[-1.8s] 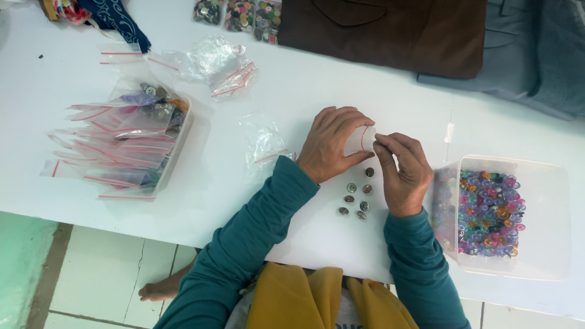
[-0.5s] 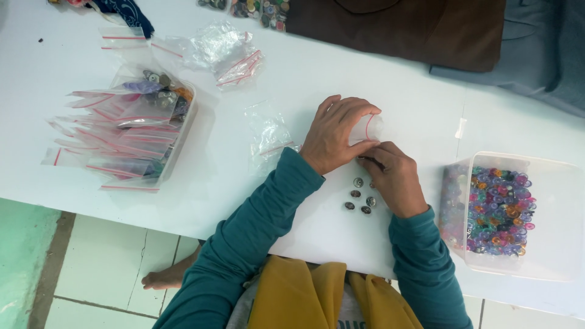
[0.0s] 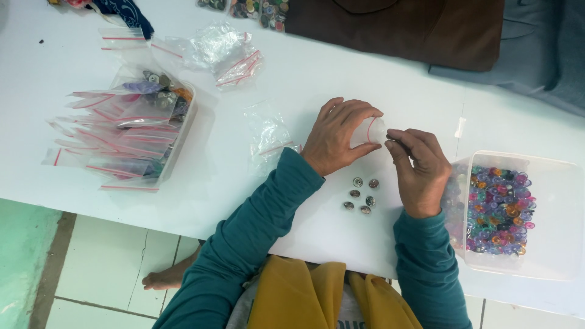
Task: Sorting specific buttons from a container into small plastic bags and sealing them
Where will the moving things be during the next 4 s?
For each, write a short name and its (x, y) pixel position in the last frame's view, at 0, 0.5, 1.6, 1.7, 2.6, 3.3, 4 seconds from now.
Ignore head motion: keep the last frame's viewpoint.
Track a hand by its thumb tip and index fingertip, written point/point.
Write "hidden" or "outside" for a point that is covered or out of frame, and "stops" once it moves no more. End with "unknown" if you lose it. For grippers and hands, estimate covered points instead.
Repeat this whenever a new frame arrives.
round metal button: (357, 182) (357, 182) (357, 182) (357, 182) (350, 183) (389, 155) (381, 147)
round metal button: (373, 184) (373, 184) (373, 184) (373, 184) hidden (398, 156) (374, 140)
left hand: (379, 146)/(380, 113) (381, 148)/(382, 116) (384, 149)/(383, 115) (383, 148)/(380, 113) (386, 146)/(380, 110) (386, 154)/(382, 117) (387, 158)/(384, 123)
right hand: (392, 140)/(394, 132) (386, 141)/(389, 129) (398, 141)/(398, 132) (393, 151)/(395, 141) (355, 182)/(353, 175) (390, 158)/(398, 148) (384, 141)/(390, 134)

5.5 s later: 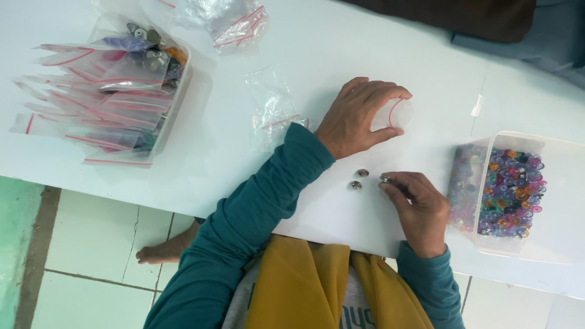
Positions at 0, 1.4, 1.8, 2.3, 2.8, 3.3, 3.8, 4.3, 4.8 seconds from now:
small clear zip bag with red seal: (393, 114) (395, 114) (395, 113) (395, 114) (392, 113) (392, 113) (400, 114) (410, 120) (422, 103)
round metal button: (356, 185) (356, 185) (356, 191) (382, 176) (405, 119) (404, 117) hidden hidden hidden
left hand: (402, 132)/(406, 93) (407, 134)/(409, 94) (405, 132)/(409, 93) (403, 131)/(407, 94) (404, 131)/(406, 94) (403, 131)/(406, 94) (413, 148)/(417, 82) (404, 145)/(413, 116) (408, 124)/(403, 113)
right hand: (384, 183)/(389, 178) (421, 125)/(428, 113) (353, 192)/(358, 175) (382, 179)/(382, 170) (410, 123)/(414, 110) (412, 119)/(419, 102) (408, 116)/(413, 112) (421, 124)/(459, 91) (422, 114)/(424, 113)

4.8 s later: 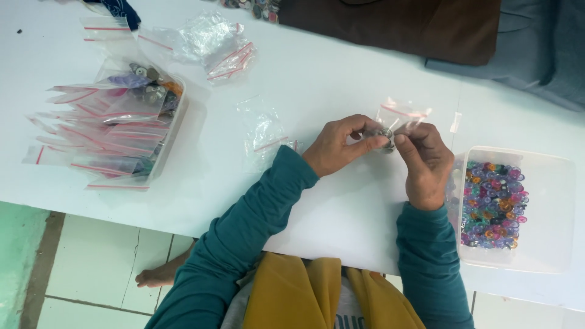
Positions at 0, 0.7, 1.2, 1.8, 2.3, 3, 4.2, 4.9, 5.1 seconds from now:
small clear zip bag with red seal: (395, 124) (393, 131) (395, 130) (391, 138) (392, 130) (393, 123) (392, 129) (397, 132) (398, 131)
left hand: (384, 143)/(380, 134) (379, 134)/(379, 134) (380, 129)/(383, 129) (382, 134)/(382, 132) (382, 139)/(377, 136) (382, 132)/(376, 133) (383, 137)/(380, 131) (386, 144)/(379, 142) (385, 144)/(379, 141)
right hand: (396, 134)/(399, 133) (389, 135)/(392, 133) (391, 131)/(391, 136) (381, 140)/(385, 146) (397, 133)/(397, 130) (381, 139)/(385, 139) (384, 134)/(386, 134) (390, 135)/(397, 134) (402, 131)/(406, 133)

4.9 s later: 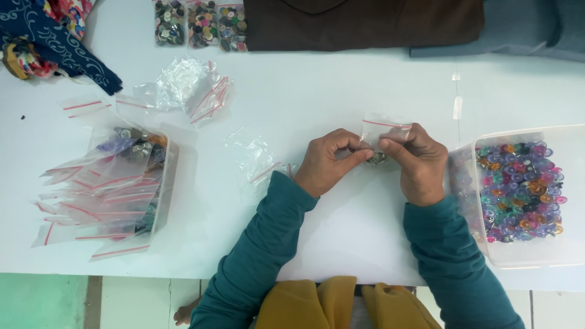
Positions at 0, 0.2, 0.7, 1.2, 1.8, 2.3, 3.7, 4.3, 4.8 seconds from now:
small clear zip bag with red seal: (382, 139) (383, 137) (380, 140) (375, 144) (366, 147) (367, 146) (365, 139) (369, 146) (371, 143)
left hand: (373, 154)/(366, 152) (371, 154)/(365, 152) (371, 151)/(366, 147) (371, 149)/(364, 143) (368, 150)/(366, 145) (363, 148)/(362, 144) (345, 134)/(344, 132) (359, 148)/(358, 143) (356, 143)/(356, 139)
right hand: (377, 143)/(383, 140) (388, 136)/(393, 137) (375, 148)/(380, 146) (386, 142)/(391, 141) (372, 148)/(373, 145) (374, 145)/(373, 144) (389, 134)/(390, 136) (387, 139)/(387, 140) (354, 153)/(360, 146)

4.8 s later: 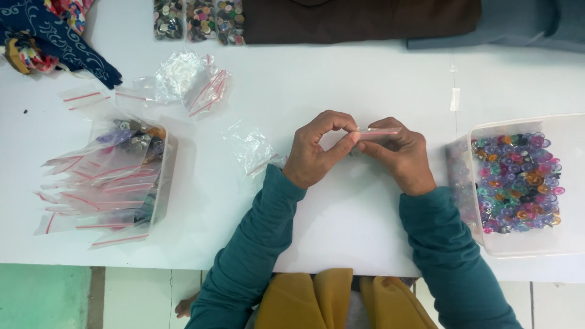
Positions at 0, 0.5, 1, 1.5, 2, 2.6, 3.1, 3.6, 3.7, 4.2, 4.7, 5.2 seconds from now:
small clear zip bag with red seal: (373, 138) (372, 132) (364, 136) (271, 168) (101, 114) (114, 134) stops
left hand: (357, 137)/(357, 132) (358, 141)/(354, 138) (350, 151)/(348, 145) (239, 187)/(236, 180) (54, 190)/(43, 180) (101, 202)/(86, 192) (493, 226)/(516, 205) (473, 175)/(478, 152) (473, 172)/(474, 169) (473, 179)/(471, 161) (480, 172)/(487, 165) (481, 198)/(473, 206)
right hand: (356, 147)/(362, 141) (352, 145)/(357, 142) (350, 151)/(358, 147) (256, 192)/(262, 191) (77, 137)/(68, 132) (180, 162)/(167, 138) (557, 224)/(562, 192) (515, 205)/(526, 168) (510, 211)/(503, 176) (526, 219)/(522, 184) (531, 191)/(526, 146) (560, 229)/(522, 208)

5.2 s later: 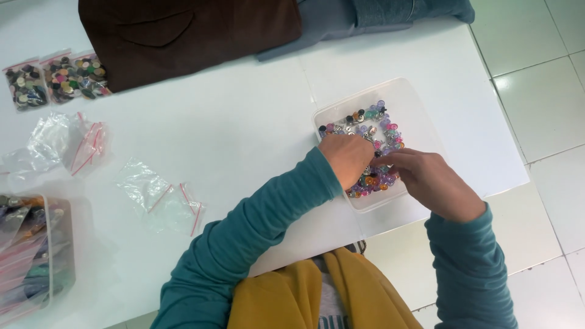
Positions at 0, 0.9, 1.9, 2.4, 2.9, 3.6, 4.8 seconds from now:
translucent purple button: hidden hidden (265, 163) (246, 155) stops
left hand: (353, 162)/(347, 170) (375, 164)/(368, 163) (243, 157)/(238, 153) (240, 163)/(233, 155) (314, 159)/(315, 148) (359, 155)/(355, 159) (240, 184)/(230, 179)
right hand: (401, 168)/(376, 160) (384, 176)/(378, 163) (265, 168)/(259, 159) (248, 159)/(243, 148) (333, 168)/(327, 160) (383, 171)/(376, 160) (249, 176)/(244, 170)

